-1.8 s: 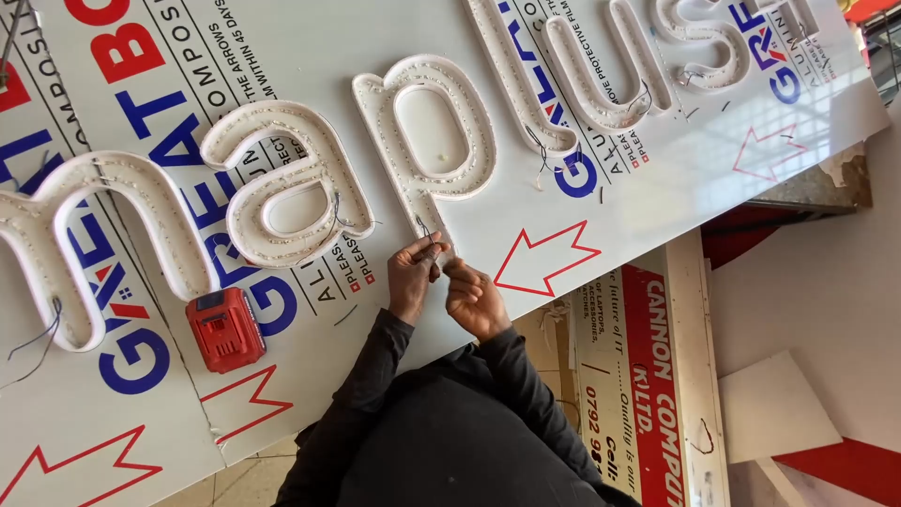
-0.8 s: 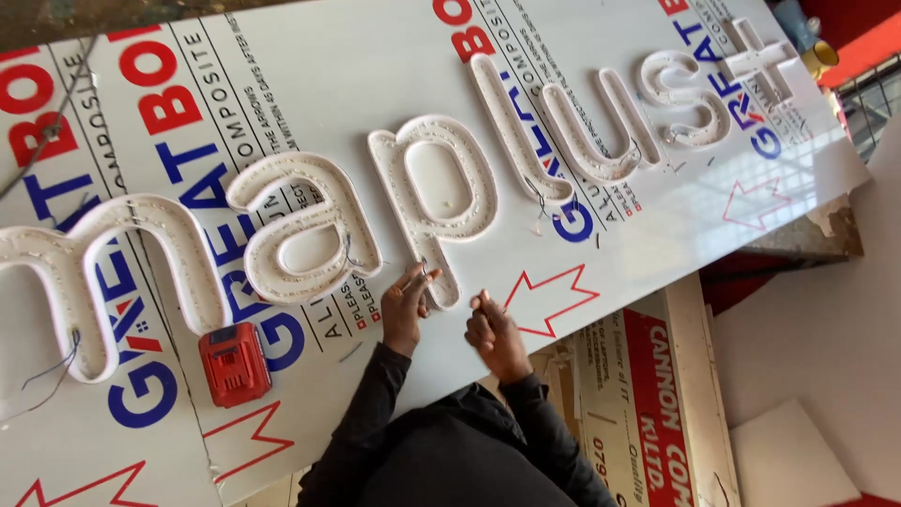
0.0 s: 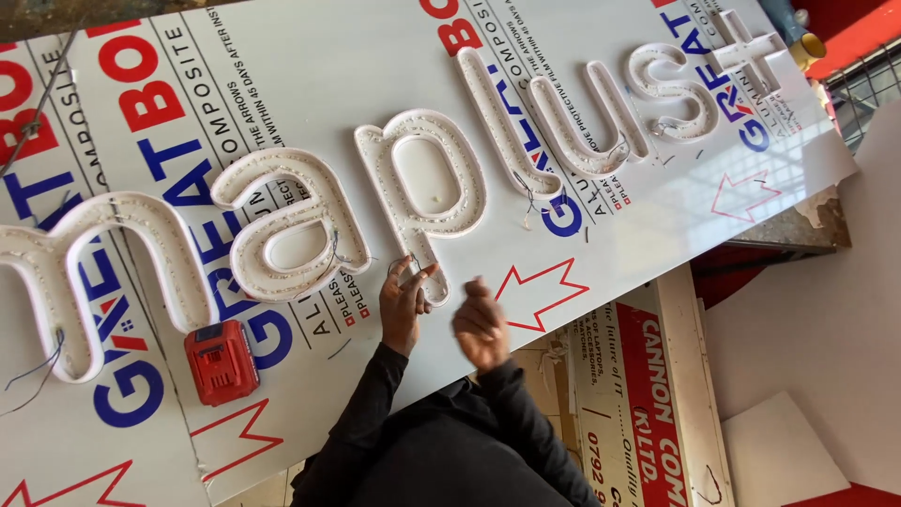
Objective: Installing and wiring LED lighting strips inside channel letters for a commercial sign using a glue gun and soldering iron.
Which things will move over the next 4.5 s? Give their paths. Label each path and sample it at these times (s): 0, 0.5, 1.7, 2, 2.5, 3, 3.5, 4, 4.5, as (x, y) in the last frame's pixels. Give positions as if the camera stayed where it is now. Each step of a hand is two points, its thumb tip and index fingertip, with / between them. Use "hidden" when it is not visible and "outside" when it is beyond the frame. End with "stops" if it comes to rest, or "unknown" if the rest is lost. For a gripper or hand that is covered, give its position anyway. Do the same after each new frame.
left hand: (423, 274)/(411, 257) (422, 276)/(400, 277) (537, 202)/(541, 200) (533, 196)/(532, 194) (535, 200)/(538, 199) (512, 222)/(507, 224) (544, 206)/(552, 225) (561, 199)/(556, 202) (550, 205)/(539, 187)
right hand: (479, 282)/(487, 291) (442, 289)/(439, 297) (549, 214)/(554, 208) (584, 199)/(578, 216) (546, 203)/(548, 219) (566, 205)/(565, 203) (543, 211)/(545, 206) (554, 208)/(560, 204) (564, 214)/(567, 205)

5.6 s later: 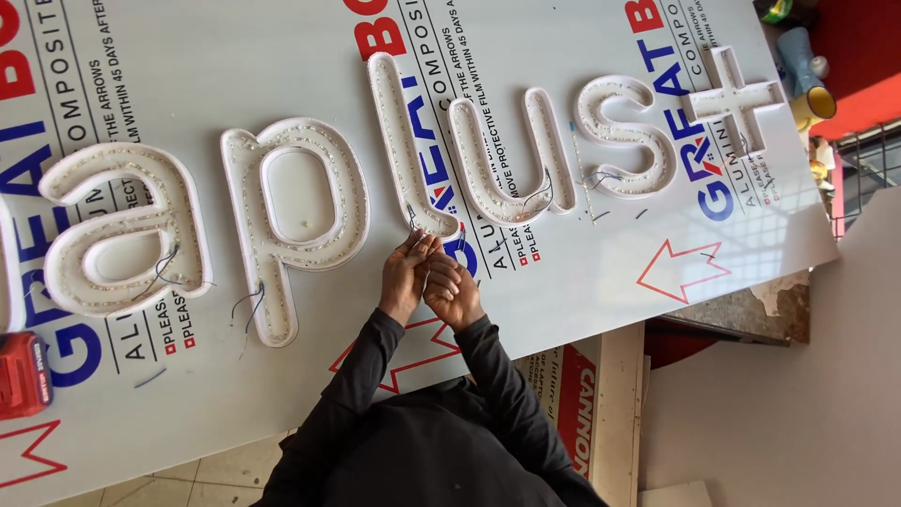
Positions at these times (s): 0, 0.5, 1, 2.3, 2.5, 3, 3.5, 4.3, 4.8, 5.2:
thin blue and black lead wires: (541, 190) (541, 190) (541, 190) (543, 189) (548, 189) (563, 188) (567, 188) (558, 194) (567, 193) (555, 189)
left hand: (425, 247)/(423, 231) (426, 243)/(425, 230) (435, 250)/(434, 240) (525, 206)/(510, 211) (528, 202)/(523, 197) (547, 185)/(539, 188) (565, 194)/(547, 199) (529, 187)/(510, 174) (539, 187)/(544, 170) (533, 203)/(529, 205)
right hand: (439, 252)/(456, 264) (431, 254)/(436, 257) (441, 275)/(453, 281) (540, 215)/(541, 212) (536, 211)/(537, 205) (567, 216)/(565, 214) (558, 209)/(560, 218) (575, 209)/(584, 213) (554, 204)/(551, 226) (543, 208)/(536, 220)

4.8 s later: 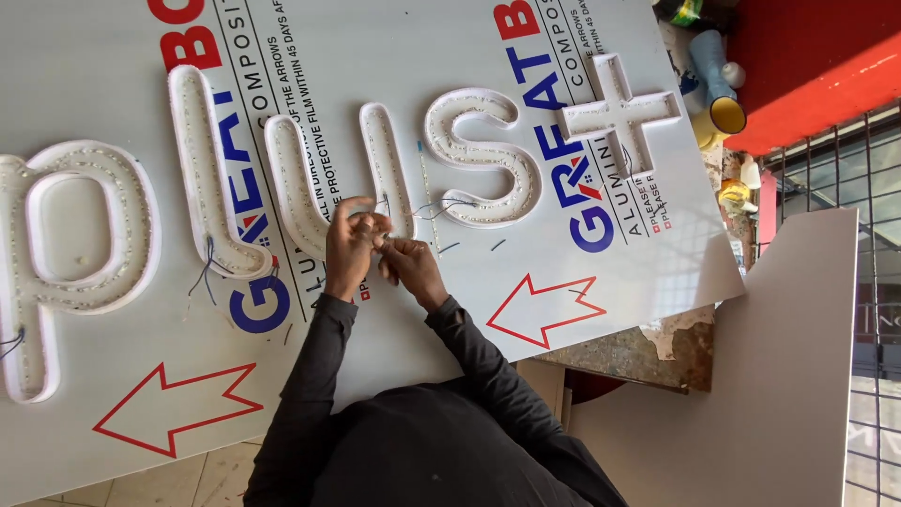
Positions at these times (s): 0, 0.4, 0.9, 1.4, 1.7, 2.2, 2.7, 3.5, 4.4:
thin blue and black lead wires: (448, 204) (448, 204) (448, 204) (448, 204) (448, 204) (448, 204) (448, 204) (448, 204) (462, 216)
left hand: (365, 217)/(369, 197) (369, 233)/(367, 235) (412, 238)/(408, 246) (396, 242)/(384, 224) (394, 236)/(376, 228) (405, 237)/(385, 229) (401, 231)/(377, 232) (393, 240)/(377, 233) (480, 246)/(470, 261)
right hand: (377, 237)/(376, 262) (375, 240)/(375, 252) (410, 255)/(416, 262) (409, 248)/(400, 248) (430, 256)/(422, 267) (417, 247)/(401, 265) (430, 239)/(433, 236) (433, 253)/(444, 268) (471, 257)/(470, 264)

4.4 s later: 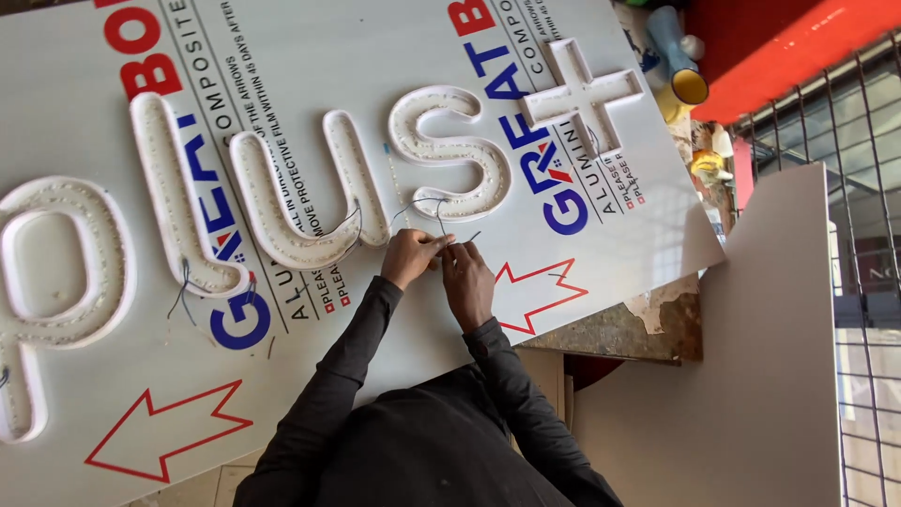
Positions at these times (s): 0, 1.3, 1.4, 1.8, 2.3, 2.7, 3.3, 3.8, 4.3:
left hand: (452, 238)/(444, 254) (445, 227)/(443, 233) (444, 228)/(442, 227) (432, 230)/(414, 218) (439, 226)/(439, 223) (440, 235)/(435, 222) (380, 214)/(380, 209) (443, 204)/(435, 208) (447, 204)/(446, 209)
right hand: (444, 249)/(444, 257) (442, 241)/(442, 252) (451, 235)/(440, 253) (466, 244)/(465, 259) (447, 235)/(444, 234) (444, 248)/(447, 247) (435, 218)/(433, 227) (424, 234)/(442, 218) (453, 221)/(441, 231)

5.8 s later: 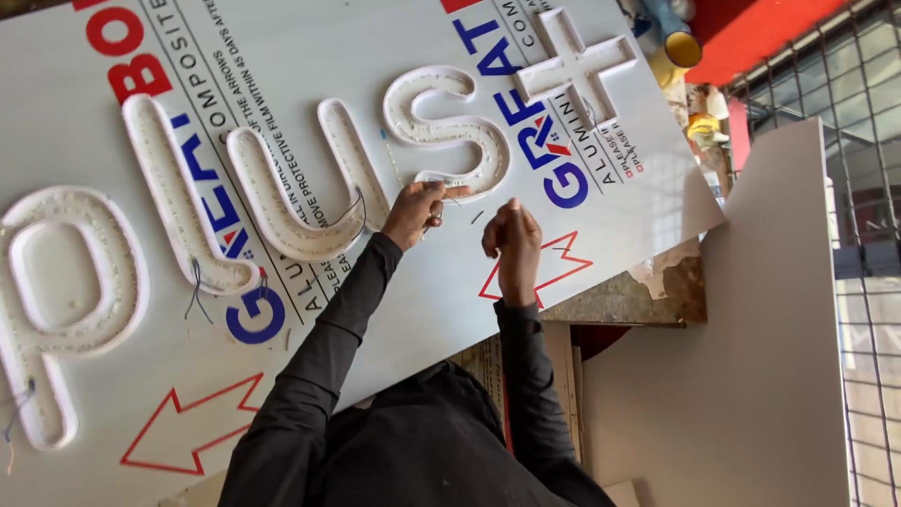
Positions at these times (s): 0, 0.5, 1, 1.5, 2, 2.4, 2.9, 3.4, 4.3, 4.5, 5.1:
thin blue and black lead wires: (590, 115) (590, 115) (590, 115) (583, 124) (576, 133) (597, 122) (583, 120) (596, 118) (602, 120) (588, 115) (593, 114)
left hand: (447, 186)/(451, 187) (459, 198)/(459, 210) (448, 207)/(459, 203) (447, 203)/(455, 209) (564, 133)/(547, 129) (591, 139)/(587, 155) (563, 120)/(572, 123) (589, 126)/(585, 133) (596, 127)/(594, 127) (602, 126)/(578, 141) (613, 127)/(608, 138)
right hand: (515, 202)/(502, 221) (455, 207)/(465, 224) (454, 228)/(457, 222) (481, 238)/(485, 233) (563, 145)/(561, 151) (593, 147)/(576, 162) (601, 145)/(596, 144) (586, 142)/(590, 153) (605, 139)/(606, 146) stops

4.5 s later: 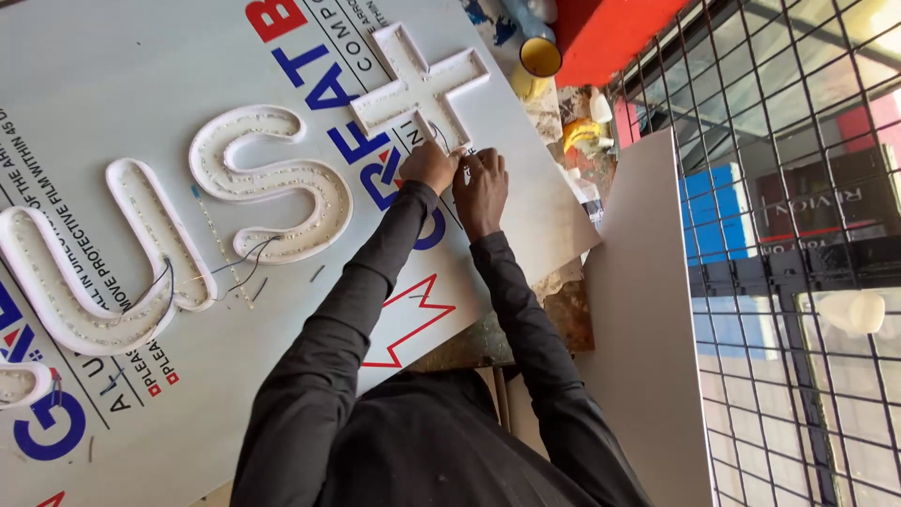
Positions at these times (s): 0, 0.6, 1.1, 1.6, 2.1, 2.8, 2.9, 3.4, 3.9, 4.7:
left hand: (460, 149)/(442, 165) (466, 151)/(463, 163) (457, 157)/(456, 159) (461, 159)/(459, 164) (455, 160)/(457, 165) (466, 159)/(461, 168) (464, 165)/(457, 171) (443, 182)/(449, 189) (204, 411)/(222, 413) outside
right hand: (459, 162)/(460, 167) (458, 165)/(454, 169) (458, 182)/(478, 167) (464, 170)/(466, 186) (483, 178)/(482, 196) (461, 174)/(451, 190) (450, 178)/(457, 179) (419, 187)/(412, 194) (151, 325)/(172, 357) outside

